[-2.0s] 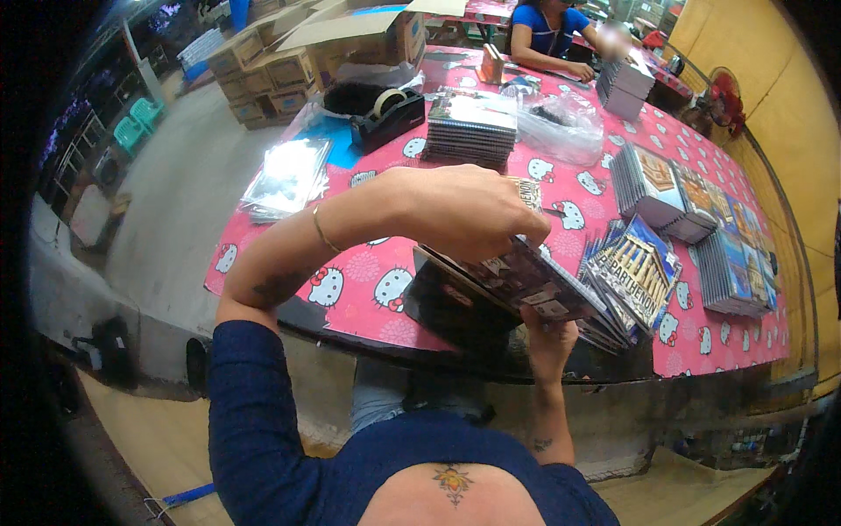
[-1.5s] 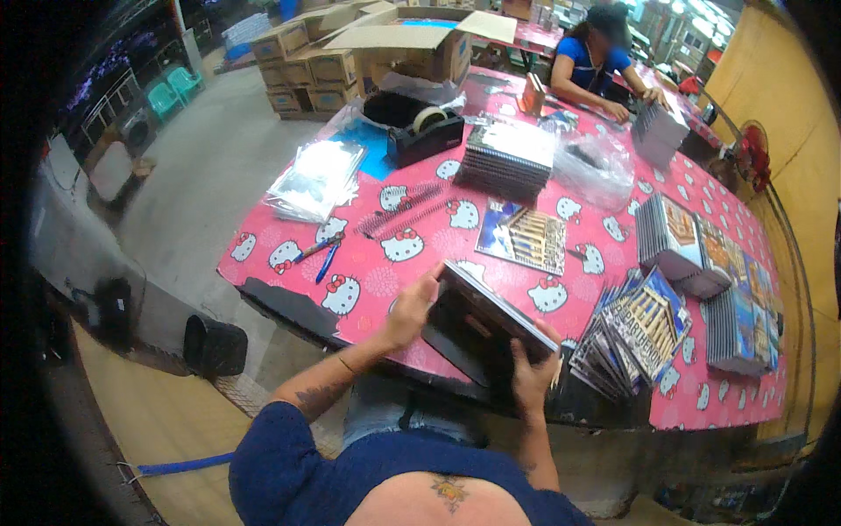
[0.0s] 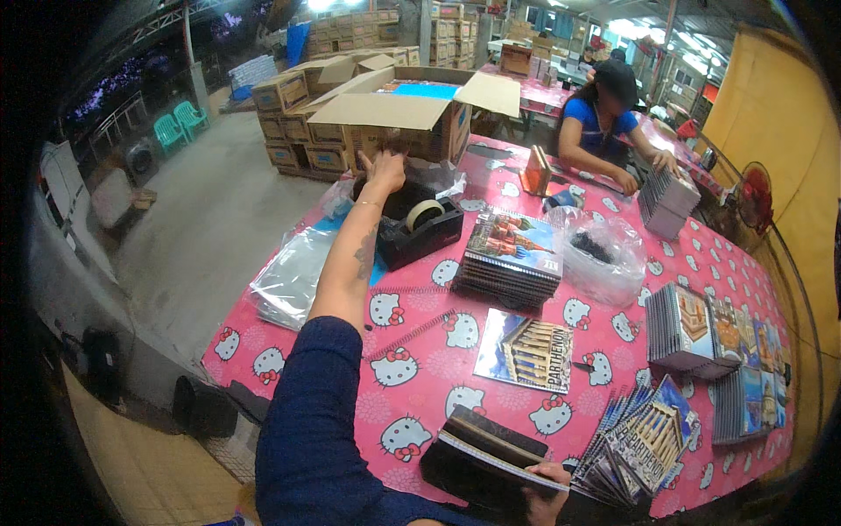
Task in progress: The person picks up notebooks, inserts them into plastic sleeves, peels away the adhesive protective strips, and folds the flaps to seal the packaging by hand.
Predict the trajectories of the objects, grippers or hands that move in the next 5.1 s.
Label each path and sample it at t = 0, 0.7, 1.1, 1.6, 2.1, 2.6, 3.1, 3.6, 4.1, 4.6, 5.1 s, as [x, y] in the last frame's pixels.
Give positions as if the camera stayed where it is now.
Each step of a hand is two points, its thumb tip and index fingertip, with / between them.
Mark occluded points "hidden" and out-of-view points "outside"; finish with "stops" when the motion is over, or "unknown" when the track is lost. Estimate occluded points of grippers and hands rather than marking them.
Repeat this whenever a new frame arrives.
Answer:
Parthenon cover notebook: [497, 473] [499, 468] [498, 458] [497, 464] [501, 460] [499, 466] [495, 454] [494, 457] [488, 446] [471, 439] [466, 435]
black spiral binding coil: [410, 291] [409, 337] [408, 377] [398, 400] [384, 389] [390, 387] [407, 383] [425, 388] [451, 405] [453, 409] [455, 412]
left hand: [399, 161]/[404, 151] [425, 276]/[423, 268] [420, 408]/[429, 390] [424, 433]/[427, 418] [446, 447]/[447, 423] [464, 443]/[452, 399] [471, 435]/[469, 386] [468, 467]/[483, 423] [483, 446]/[493, 400] [476, 479]/[498, 439] [495, 479]/[516, 435]
right hand: [519, 483]/[537, 471] [539, 495]/[599, 466] [459, 436]/[464, 429] [455, 440]/[460, 433] [476, 450]/[479, 437] [482, 454]/[482, 438] [499, 455]/[497, 439] [499, 462]/[509, 434] [516, 460]/[540, 439] [507, 463]/[510, 446] [503, 461]/[504, 443]

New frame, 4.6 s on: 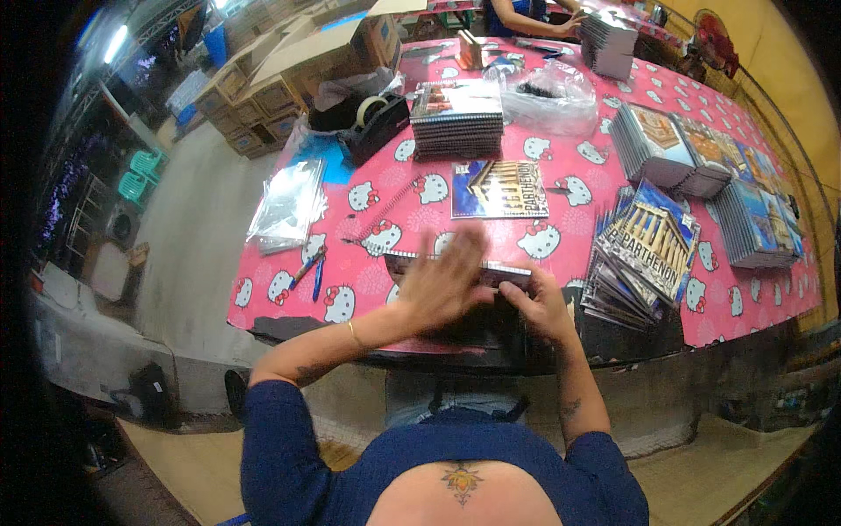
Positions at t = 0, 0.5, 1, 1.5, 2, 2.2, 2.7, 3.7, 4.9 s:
Parthenon cover notebook: [460, 276] [452, 272] [455, 275] [463, 276] [683, 226] [648, 242] [654, 240] stops
Parthenon cover notebook: [498, 189] [498, 189] [498, 189] [498, 189] [498, 189] [499, 192] [508, 193] [523, 241] [484, 286]
black spiral binding coil: [440, 260] [440, 259] [443, 262] [445, 261] [644, 203] [616, 225] [623, 224] stops
left hand: [482, 320]/[482, 264] [498, 313]/[497, 255] [504, 287]/[503, 261] [486, 281]/[494, 268] [500, 163]/[496, 154] [477, 183]/[470, 164] [484, 182]/[485, 166] [457, 250]/[467, 222] [414, 290]/[409, 262]
right hand: [501, 289]/[500, 272] [497, 289]/[492, 271] [525, 283]/[519, 268] [513, 274]/[527, 259] [699, 254]/[712, 227] [686, 260]/[710, 240] [564, 230]/[547, 216] [549, 276]/[551, 250] [514, 281]/[536, 248]

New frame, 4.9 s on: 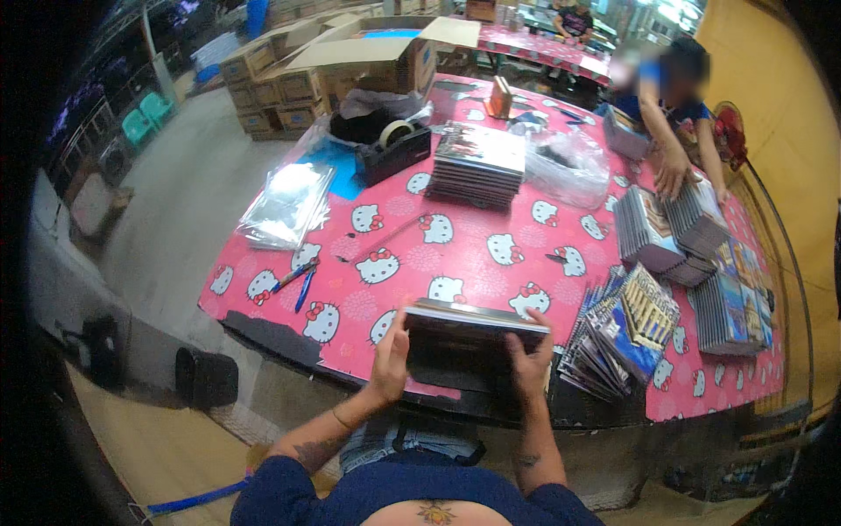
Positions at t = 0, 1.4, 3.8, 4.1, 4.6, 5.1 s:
Parthenon cover notebook: [473, 335] [461, 344] [507, 332] [497, 339] [467, 334] [453, 326]
black spiral binding coil: [388, 239] [384, 313] [404, 282] [414, 291] [412, 294] [419, 298]
left hand: [406, 327]/[404, 296] [409, 303]/[404, 292] [458, 336]/[453, 284] [461, 335]/[465, 302] [474, 339]/[472, 282] [476, 340]/[476, 284]
right hand: [502, 336]/[528, 309] [432, 307]/[435, 299] [475, 330]/[474, 295] [500, 340]/[510, 317] [482, 333]/[488, 322] [480, 339]/[475, 318]

